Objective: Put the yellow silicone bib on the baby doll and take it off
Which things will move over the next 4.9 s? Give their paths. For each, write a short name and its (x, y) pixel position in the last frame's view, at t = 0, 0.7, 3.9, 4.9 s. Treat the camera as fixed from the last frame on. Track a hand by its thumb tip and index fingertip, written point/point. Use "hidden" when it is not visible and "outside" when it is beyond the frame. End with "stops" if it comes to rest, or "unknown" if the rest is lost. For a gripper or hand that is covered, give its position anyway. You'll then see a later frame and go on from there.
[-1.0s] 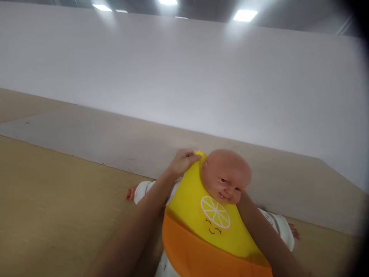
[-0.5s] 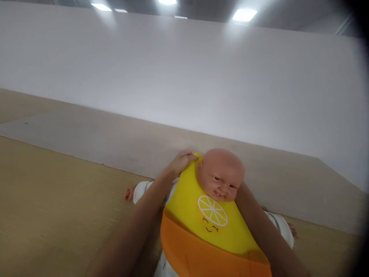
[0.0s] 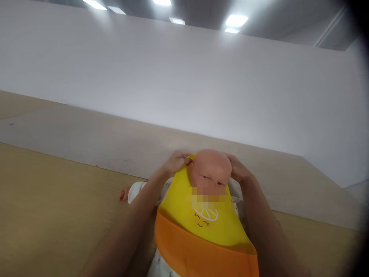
yellow and orange silicone bib: (203, 222) (200, 220) (201, 202) (206, 215)
baby doll in white pajamas: (198, 254) (197, 261) (204, 276) (204, 276)
left hand: (192, 165)/(196, 164) (192, 166)/(195, 166) (178, 174)/(175, 179) (159, 213)/(160, 208)
right hand: (214, 162)/(211, 160) (224, 185)/(218, 181) (234, 199)/(232, 196) (258, 258)/(258, 256)

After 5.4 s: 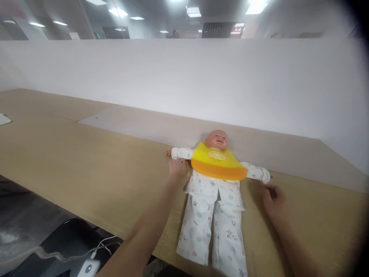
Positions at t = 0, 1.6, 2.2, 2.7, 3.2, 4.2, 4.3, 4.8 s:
right hand: (264, 189)/(263, 186) (257, 191)/(256, 190) (250, 188)/(250, 187) (248, 191)/(243, 186) (244, 184)/(250, 174) (248, 205)/(247, 193) (244, 211)/(244, 195) (244, 204)/(242, 203)

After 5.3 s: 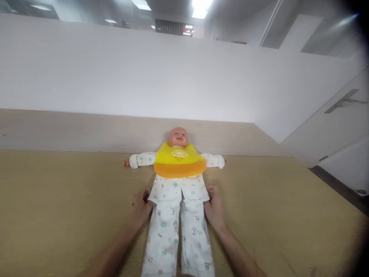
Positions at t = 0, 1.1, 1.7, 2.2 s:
right hand: (204, 195)/(207, 191) (207, 193)/(207, 185) (210, 199)/(209, 199) (209, 200)/(210, 203)

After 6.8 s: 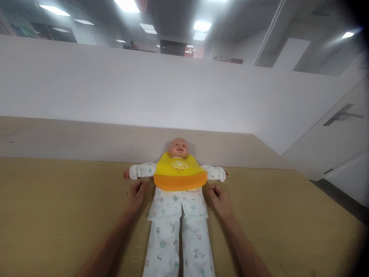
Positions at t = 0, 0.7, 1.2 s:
left hand: (147, 182)/(147, 188) (152, 169)/(147, 178) unknown
right hand: (209, 188)/(209, 191) (211, 173)/(211, 177) (193, 147)/(191, 153)

